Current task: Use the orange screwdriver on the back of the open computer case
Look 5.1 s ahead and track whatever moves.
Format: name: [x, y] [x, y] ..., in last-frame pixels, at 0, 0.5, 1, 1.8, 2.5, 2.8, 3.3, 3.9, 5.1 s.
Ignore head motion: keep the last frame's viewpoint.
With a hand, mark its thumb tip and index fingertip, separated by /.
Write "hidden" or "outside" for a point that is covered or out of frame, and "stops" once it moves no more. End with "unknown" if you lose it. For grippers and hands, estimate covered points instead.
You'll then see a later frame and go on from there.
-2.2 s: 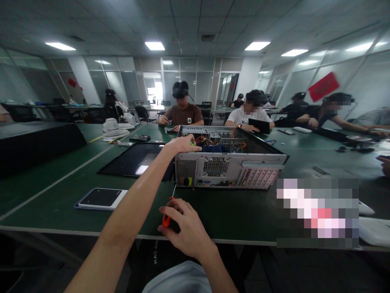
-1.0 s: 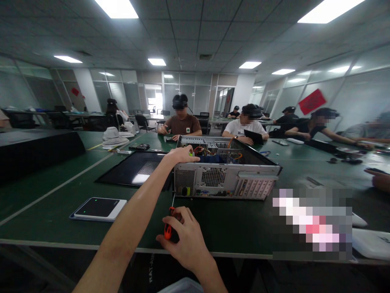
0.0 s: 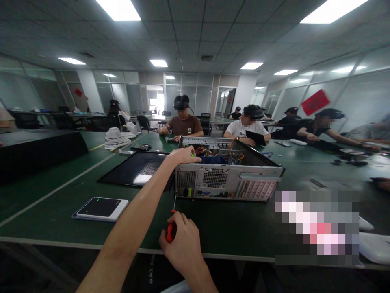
orange and black screwdriver: [172, 220] [173, 219] [170, 220] [179, 211] [171, 201] [177, 196] [181, 191] [178, 190] [174, 192]
left hand: [201, 160]/[193, 154] [201, 160]/[192, 154] [201, 160]/[193, 154] [201, 160]/[192, 155] [201, 160]/[192, 155] [201, 160]/[192, 155] [200, 160]/[191, 154] [201, 160]/[191, 154] [171, 164]/[174, 159]
right hand: [167, 233]/[168, 225] [165, 231]/[168, 223] [162, 234]/[160, 222] [167, 223]/[174, 210] [153, 221]/[164, 200] [167, 207]/[169, 198] [176, 199]/[174, 195] [170, 198]/[170, 193] [159, 208]/[172, 192]

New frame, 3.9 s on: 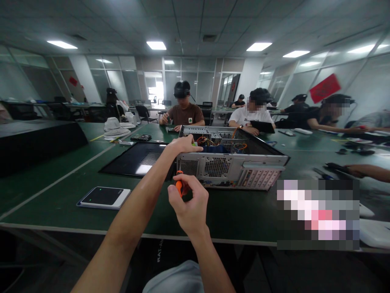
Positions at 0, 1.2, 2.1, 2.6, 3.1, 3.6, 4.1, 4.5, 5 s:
left hand: [202, 150]/[192, 143] [172, 153]/[175, 148] [184, 158]/[187, 153] stops
right hand: [171, 187]/[172, 181] [160, 196]/[173, 181] [162, 196]/[172, 182] [173, 196]/[169, 179] [164, 196]/[161, 187] [170, 198]/[168, 180] [162, 199]/[169, 187] [168, 201]/[167, 186] [168, 199]/[171, 185]

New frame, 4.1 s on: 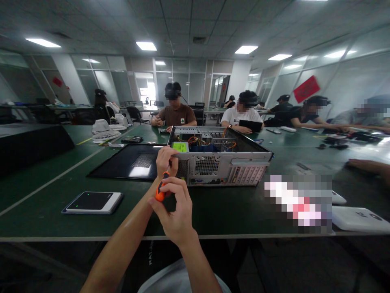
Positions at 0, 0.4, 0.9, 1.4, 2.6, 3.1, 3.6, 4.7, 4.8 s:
orange and black screwdriver: [164, 181] [164, 180] [166, 181] [165, 181] [180, 190] [201, 189] [206, 198] [207, 195] [209, 195]
left hand: [173, 157]/[178, 155] [174, 158]/[179, 155] [173, 158]/[179, 155] [172, 158]/[179, 154] [172, 155]/[178, 153] [172, 153]/[179, 154] [166, 149]/[170, 153] [167, 152]/[162, 151] [173, 155]/[166, 155]
right hand: [151, 199]/[157, 187] [156, 201]/[155, 186] [157, 199]/[159, 185] [153, 202]/[159, 185] [186, 218]/[173, 199] [215, 205]/[203, 192] [216, 203]/[207, 195] [220, 196]/[215, 191] [223, 196]/[217, 190]

